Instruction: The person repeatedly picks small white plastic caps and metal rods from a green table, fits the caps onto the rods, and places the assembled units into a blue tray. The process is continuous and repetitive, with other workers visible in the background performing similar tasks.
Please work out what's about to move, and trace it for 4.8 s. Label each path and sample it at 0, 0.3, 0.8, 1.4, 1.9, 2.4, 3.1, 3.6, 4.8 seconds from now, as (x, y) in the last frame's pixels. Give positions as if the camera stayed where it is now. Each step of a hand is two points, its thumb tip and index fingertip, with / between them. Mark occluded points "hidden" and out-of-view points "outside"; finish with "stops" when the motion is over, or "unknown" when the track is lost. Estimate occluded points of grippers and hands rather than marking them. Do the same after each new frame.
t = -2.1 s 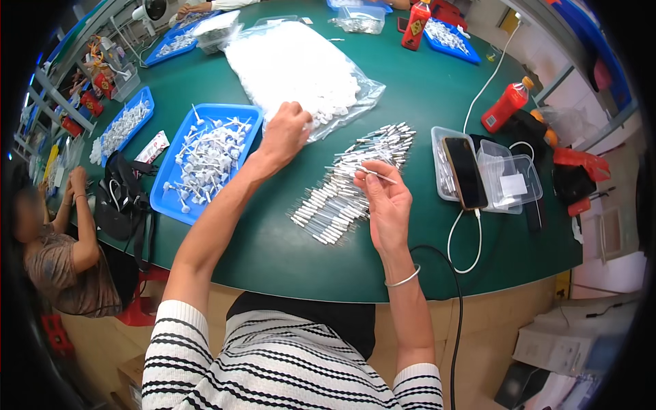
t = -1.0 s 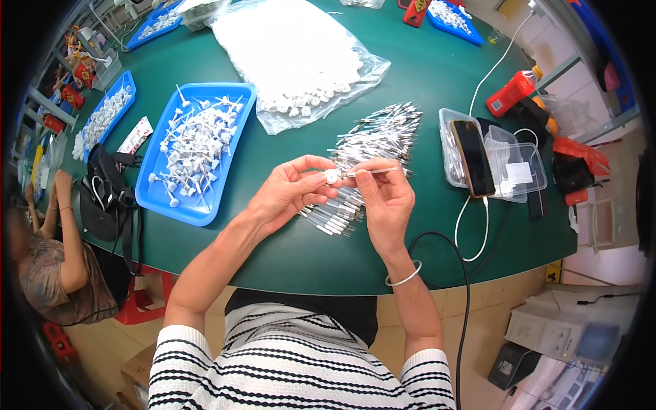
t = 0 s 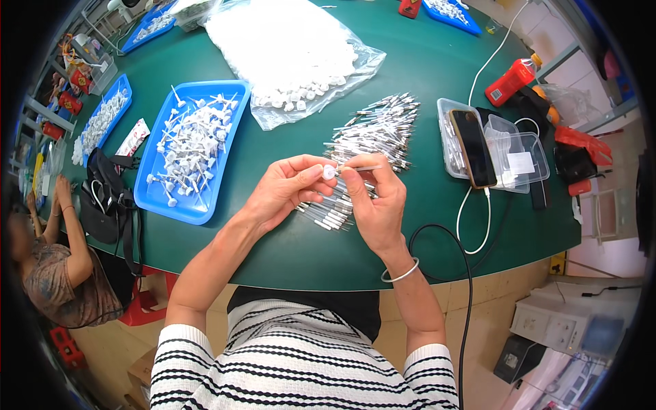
thin metal rod with white sleeve: (361, 168) (358, 170) (355, 172) stops

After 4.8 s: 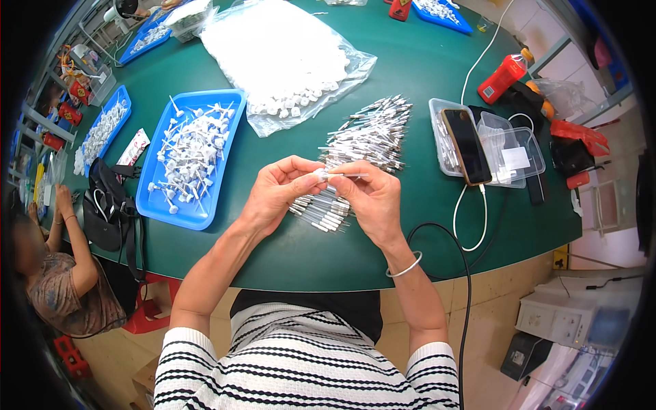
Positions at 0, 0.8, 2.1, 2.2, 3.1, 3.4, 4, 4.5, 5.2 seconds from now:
left hand: (315, 177)/(319, 168) (317, 185)/(317, 164) (308, 181)/(307, 176) (308, 181)/(307, 176) (310, 176)/(311, 174) (304, 168)/(309, 171) (309, 178)/(308, 168) (306, 179)/(309, 166) (312, 174)/(310, 175)
right hand: (333, 180)/(333, 174) (332, 183)/(327, 186) (332, 184)/(330, 180) (332, 183)/(330, 180) (330, 186)/(332, 177) stops

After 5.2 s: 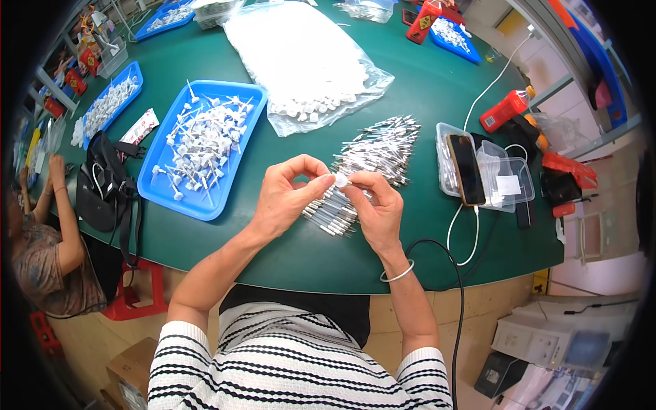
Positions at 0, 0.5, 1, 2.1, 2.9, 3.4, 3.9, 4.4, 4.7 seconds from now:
thin metal rod with white sleeve: hidden hidden hidden (358, 159) (404, 167) (388, 172) (383, 173) (378, 177) (376, 177)
small white plastic cap: hidden hidden hidden hidden hidden (349, 187) (341, 184) (338, 177) (339, 178)
left hand: (332, 178)/(329, 179) (330, 171)/(330, 183) (234, 116)/(227, 123) (352, 151)/(359, 156) (311, 117)/(314, 112) (342, 183)/(348, 176) (335, 180)/(337, 183) (331, 171)/(340, 165) (331, 171)/(341, 167)
right hand: (345, 190)/(350, 180) (345, 192)/(346, 182) (397, 165)/(398, 154) (356, 178)/(371, 155) (393, 166)/(390, 160) (379, 174)/(371, 168) (375, 172)/(368, 166) (366, 177)/(364, 175) (363, 178)/(361, 176)

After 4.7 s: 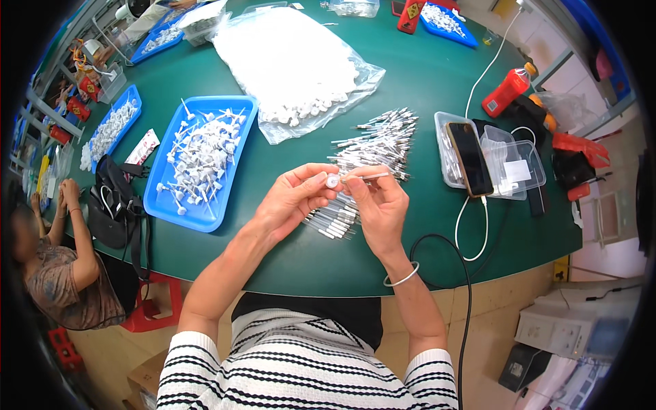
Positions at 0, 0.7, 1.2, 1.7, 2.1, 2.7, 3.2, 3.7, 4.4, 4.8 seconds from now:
thin metal rod with white sleeve: (367, 176) (363, 179) (364, 178) (364, 179) (362, 179) (361, 181) (359, 182) (357, 184) (353, 184) (346, 184)
right hand: (353, 178)/(352, 177) (348, 182)/(351, 178) (350, 181)/(351, 180) (351, 182)/(351, 180) (348, 183)/(349, 180) (348, 183)/(351, 181) (344, 187)/(351, 183) (344, 189)/(349, 185) (340, 189)/(343, 183) (347, 188)/(349, 178)

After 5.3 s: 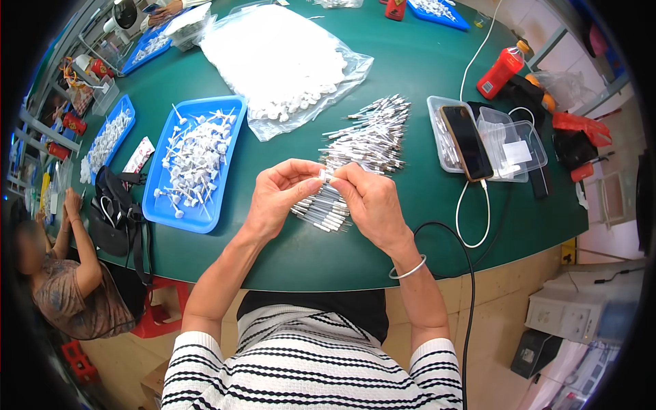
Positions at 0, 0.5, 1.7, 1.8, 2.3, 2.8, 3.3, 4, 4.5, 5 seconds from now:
left hand: (318, 183)/(320, 170) (317, 186)/(319, 173) (323, 189)/(324, 171) (316, 184)/(314, 169) (314, 177)/(312, 175) (313, 177)/(310, 183) (312, 178)/(306, 184) (309, 173)/(311, 175) stops
right hand: (335, 182)/(344, 183) (332, 184)/(339, 186) (338, 181)/(330, 177) (336, 181)/(331, 174) (333, 183)/(332, 172) (330, 186)/(331, 175) (326, 190)/(328, 179) (328, 187)/(328, 176) stops

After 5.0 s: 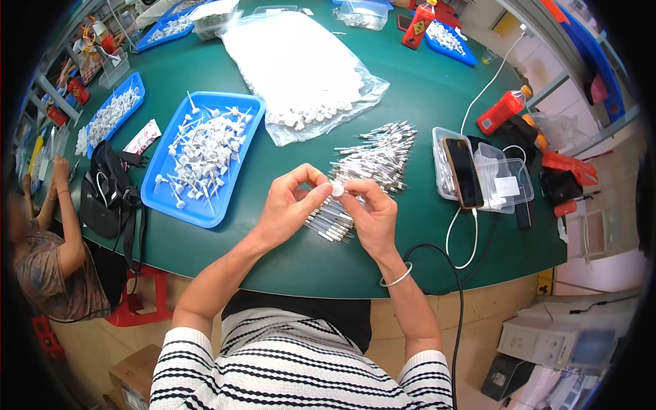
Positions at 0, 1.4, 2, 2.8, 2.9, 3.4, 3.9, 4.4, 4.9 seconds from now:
thin metal rod with white sleeve: hidden hidden (365, 147) (393, 145) (386, 151) (360, 170) stops
left hand: (329, 187)/(326, 189) (282, 200)/(287, 189) (335, 145)/(332, 144) (307, 120)/(304, 117) (307, 118)/(303, 115) (329, 175)/(331, 171) (322, 174)/(330, 167) stops
right hand: (340, 197)/(343, 188) (384, 165)/(383, 154) (389, 152)/(387, 144) (380, 152)/(378, 146) (375, 154)/(373, 151) (357, 172)/(348, 166) (356, 171)/(345, 165) (352, 175)/(348, 168) (352, 174)/(351, 172)

